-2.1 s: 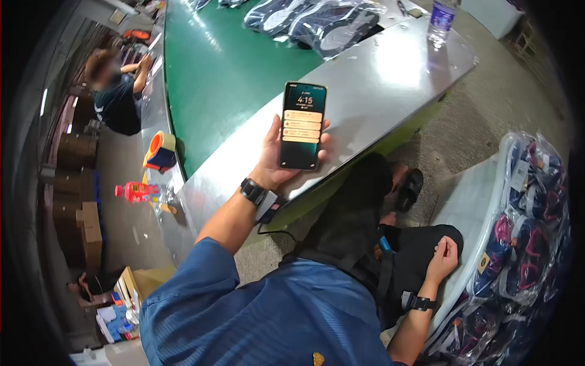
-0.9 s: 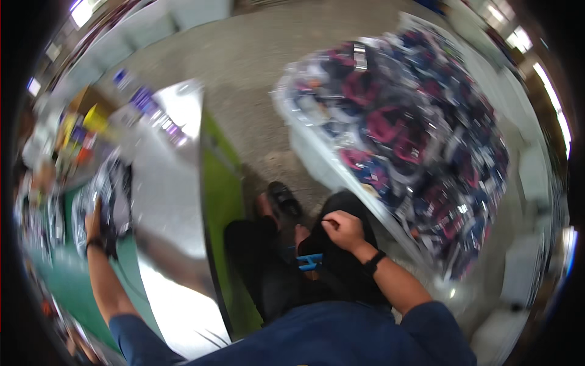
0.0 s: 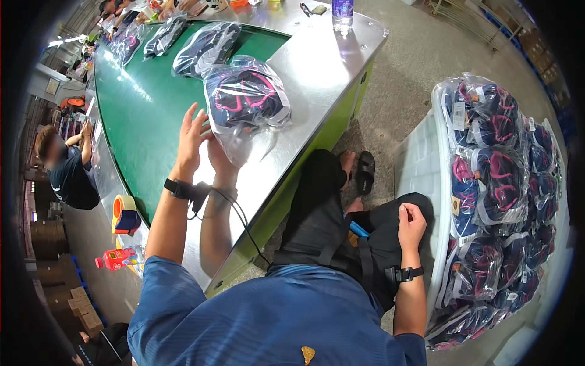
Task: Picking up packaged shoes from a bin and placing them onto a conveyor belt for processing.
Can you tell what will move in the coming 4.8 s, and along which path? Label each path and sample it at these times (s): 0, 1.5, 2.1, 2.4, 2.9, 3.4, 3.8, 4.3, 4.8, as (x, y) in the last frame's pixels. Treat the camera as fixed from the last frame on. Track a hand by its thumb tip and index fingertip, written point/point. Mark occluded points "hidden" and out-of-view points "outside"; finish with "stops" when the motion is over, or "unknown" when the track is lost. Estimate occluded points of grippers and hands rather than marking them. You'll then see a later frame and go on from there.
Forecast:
bagged navy and pink shoes: (247, 99) (493, 263) (493, 256) stops
bagged navy and pink shoes: (207, 48) (207, 48) (207, 48) (207, 48) (234, 59) (227, 56) (252, 107) (311, 114) (404, 233)
left hand: (204, 115)/(202, 105) (390, 211)/(404, 199) (384, 199)/(394, 200) (364, 161)/(378, 162) (209, 54)/(194, 56) (215, 73)/(202, 61) (205, 113)/(201, 94) (290, 133)/(272, 91) (384, 214)/(386, 188)
right hand: (403, 207)/(403, 206) (503, 294)/(498, 290) (501, 292)/(518, 287) (430, 285)/(454, 271) (396, 256)/(407, 241) (375, 252)/(383, 238) (367, 248)/(373, 232) (390, 232)/(407, 207) (432, 235)/(431, 218)

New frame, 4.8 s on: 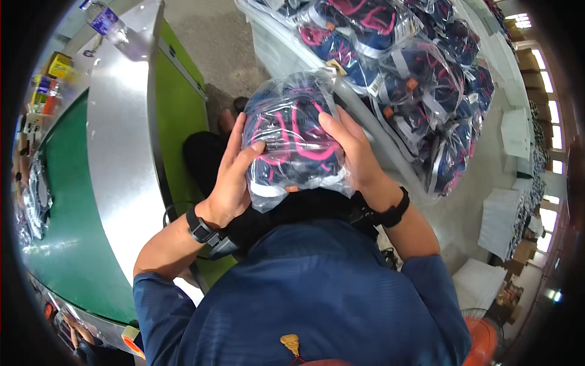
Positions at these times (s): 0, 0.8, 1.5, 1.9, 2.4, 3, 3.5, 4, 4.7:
bagged navy and pink shoes: (294, 139) (500, 164) (460, 136) (453, 137) stops
bagged navy and pink shoes: (38, 197) (38, 197) (38, 197) (38, 197) (38, 197) (38, 197) (44, 180) (42, 178) (71, 167)
left hand: (259, 142)/(250, 117) (228, 136)/(258, 119) (226, 124)/(254, 118) (217, 120)/(246, 114) (207, 115)/(234, 108) (91, 152)/(104, 135) (49, 185)/(47, 193) (68, 178)/(52, 186) (67, 181)/(75, 174)
right hand: (324, 114)/(312, 100) (519, 213)/(513, 181) (471, 158)/(463, 157) (493, 179)/(490, 170) (476, 187)/(466, 183) (302, 174)/(297, 170) (271, 162)/(271, 158) (259, 159)/(259, 155) (275, 164)/(272, 158)

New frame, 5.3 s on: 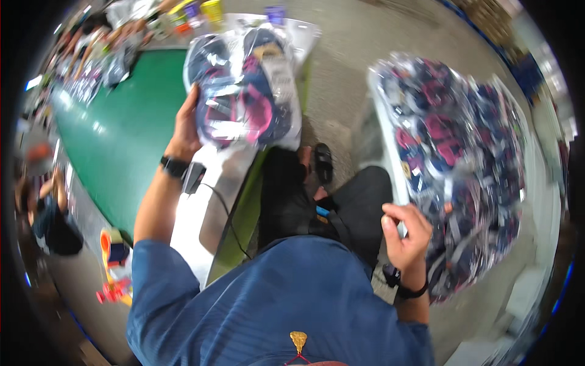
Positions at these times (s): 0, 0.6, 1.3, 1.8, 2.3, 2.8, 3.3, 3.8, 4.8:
bagged navy and pink shoes: (242, 90) (348, 259) (513, 240) (502, 233) (506, 235) (501, 233) (507, 202) stops
left hand: (191, 87)/(217, 85) (333, 245)/(353, 229) (265, 96)/(275, 95) (254, 110)/(262, 111) (250, 114)/(259, 114) (250, 116)/(257, 114) (232, 89)/(238, 87) (180, 92)/(179, 92) (221, 103)/(222, 108)
right hand: (387, 215)/(389, 207) (375, 271)/(382, 229) (508, 272)/(504, 269) (493, 258)/(483, 264) (501, 263)/(496, 264) (492, 256)/(482, 266) (499, 278)/(500, 267) (387, 201)/(375, 193) (364, 158)/(363, 162)

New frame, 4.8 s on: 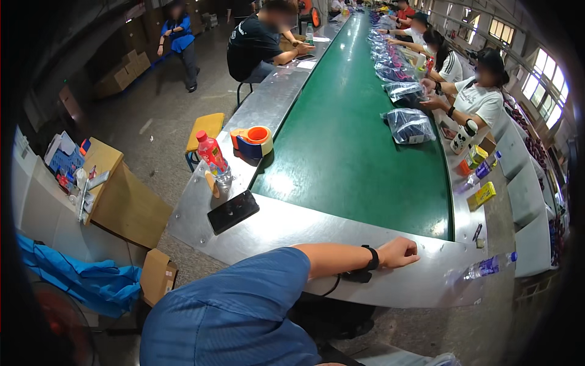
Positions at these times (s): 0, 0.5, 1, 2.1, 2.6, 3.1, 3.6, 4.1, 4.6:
left hand: (417, 258)/(412, 257) (415, 258)/(410, 257) (413, 257)/(407, 256) (407, 244)/(403, 247) (409, 250)/(405, 251) (409, 250)/(405, 250) stops

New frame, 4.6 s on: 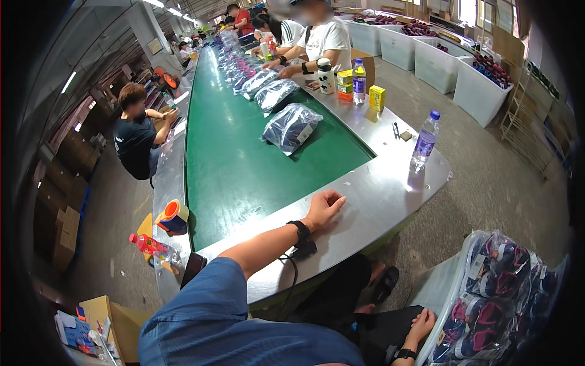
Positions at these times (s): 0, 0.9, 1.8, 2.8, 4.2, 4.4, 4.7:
bagged navy and pink shoes: (292, 128) (292, 128) (292, 128) (292, 128) (289, 174) (300, 198) (309, 202)
left hand: (344, 200)/(341, 202) (345, 198)/(342, 202) (344, 200)/(342, 201) (306, 152)/(307, 152) (267, 187)/(267, 178) (261, 183)/(273, 190) (279, 190)/(272, 179)

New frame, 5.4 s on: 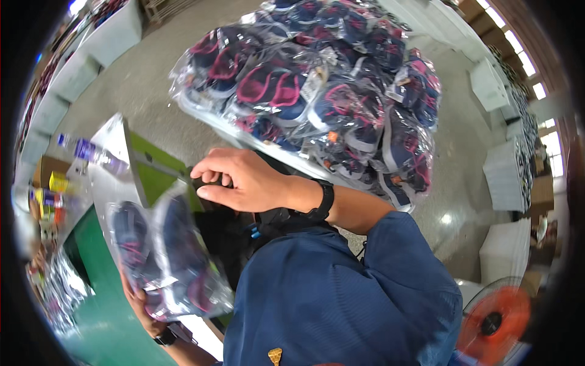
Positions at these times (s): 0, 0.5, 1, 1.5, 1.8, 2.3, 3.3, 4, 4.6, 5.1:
bagged navy and pink shoes: (169, 256) (244, 251) (372, 42) (375, 65) stops
bagged navy and pink shoes: (66, 284) (66, 284) (66, 284) (66, 284) (66, 284) (66, 284) (89, 260) (98, 263) (225, 285) (208, 268)
left hand: (137, 290)/(124, 263) (173, 258)/(167, 199) (145, 256)/(141, 244) (153, 257)/(146, 246) (150, 260)/(146, 250) (100, 273)/(101, 266) (90, 263)/(97, 252) (102, 293)/(101, 270) (176, 284)/(192, 270) (153, 258)/(159, 235)
right hand: (206, 196)/(199, 178) (248, 215)/(236, 184) (423, 59)/(414, 61) (395, 80)/(395, 89) (334, 139)/(316, 123) (262, 213)/(255, 214) (244, 217)/(239, 216) (252, 206)/(243, 198) (194, 255)/(184, 228) (213, 230)/(185, 197)

